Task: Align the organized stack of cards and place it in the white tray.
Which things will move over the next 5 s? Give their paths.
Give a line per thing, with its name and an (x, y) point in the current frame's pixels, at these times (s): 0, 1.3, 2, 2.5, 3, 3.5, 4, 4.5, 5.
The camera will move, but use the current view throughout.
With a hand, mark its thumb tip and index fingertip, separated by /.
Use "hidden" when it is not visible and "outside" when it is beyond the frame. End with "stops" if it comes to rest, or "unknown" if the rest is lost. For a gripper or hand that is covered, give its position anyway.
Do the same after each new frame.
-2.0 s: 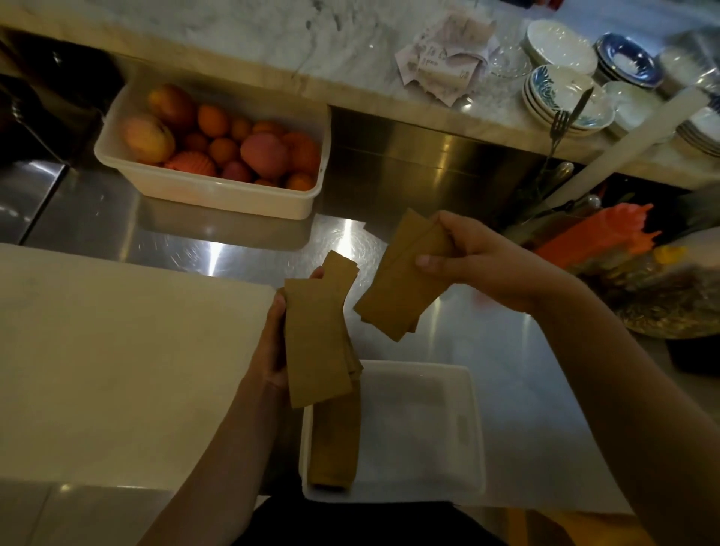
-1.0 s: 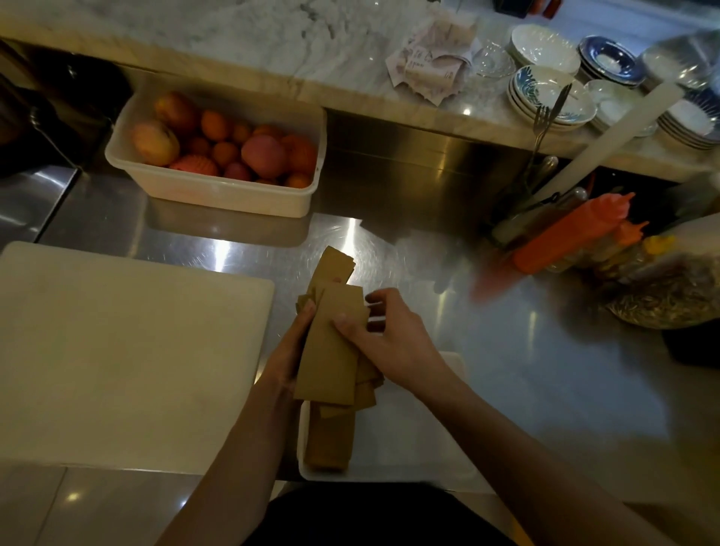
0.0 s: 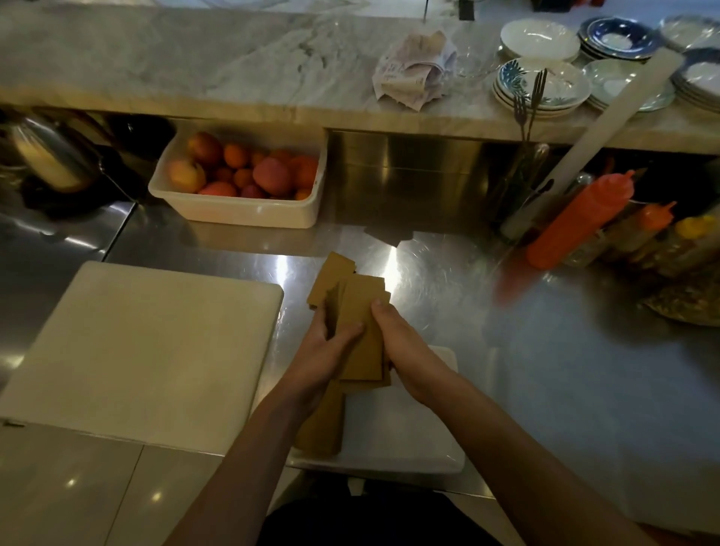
stack of brown cards: (358, 329) (338, 274) (340, 283) (401, 267) (513, 338) (558, 382) (555, 399) (552, 405) (551, 407)
left hand: (359, 318)/(330, 294) (341, 256)/(343, 260) (349, 277)/(352, 279) (412, 267)/(416, 252) (533, 357)/(516, 309) (576, 419)/(555, 354) (560, 442)/(533, 367) (552, 449)/(534, 375) (549, 447)/(523, 377)
right hand: (374, 298)/(365, 298) (343, 258)/(337, 265) (356, 265)/(350, 271) (412, 255)/(412, 248) (524, 347)/(531, 304) (558, 412)/(558, 358) (560, 440)/(564, 376) (552, 445)/(553, 382) (552, 444)/(562, 378)

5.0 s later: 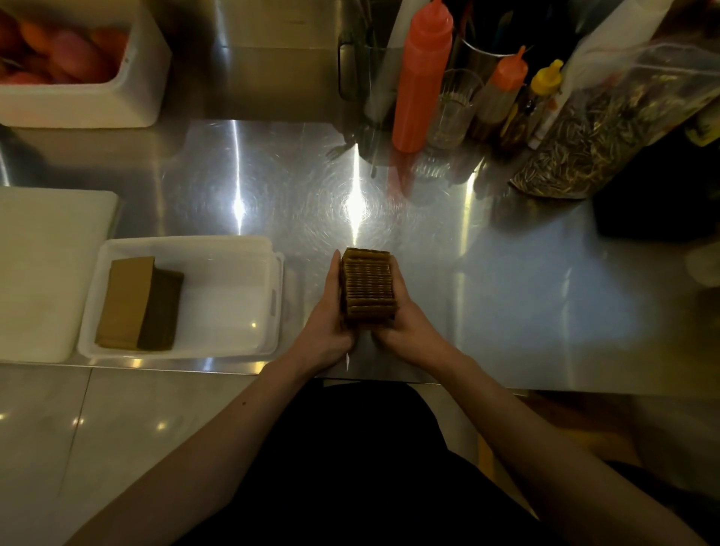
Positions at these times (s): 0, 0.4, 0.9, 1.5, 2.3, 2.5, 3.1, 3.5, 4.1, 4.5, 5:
stack of brown cards: (368, 286) (368, 288) (367, 284) (367, 283) (366, 283) (366, 282) (365, 277) (356, 278) (221, 265) (232, 290) (251, 292)
left hand: (360, 324)/(339, 259) (355, 332)/(341, 258) (357, 320)/(341, 258) (368, 316)/(343, 254) (365, 311)/(340, 253) (364, 312)/(338, 253) (365, 308)/(351, 254) (350, 301)/(336, 255) (203, 273)/(217, 251) (221, 296)/(222, 294) (243, 298)/(243, 292)
right hand: (366, 322)/(384, 258) (361, 317)/(374, 259) (364, 314)/(375, 260) (360, 316)/(376, 257) (361, 310)/(375, 255) (360, 310)/(375, 255) (356, 309)/(364, 261) (359, 292)/(364, 256) (216, 261)/(247, 263) (259, 269)/(272, 270) (257, 270)/(249, 282)

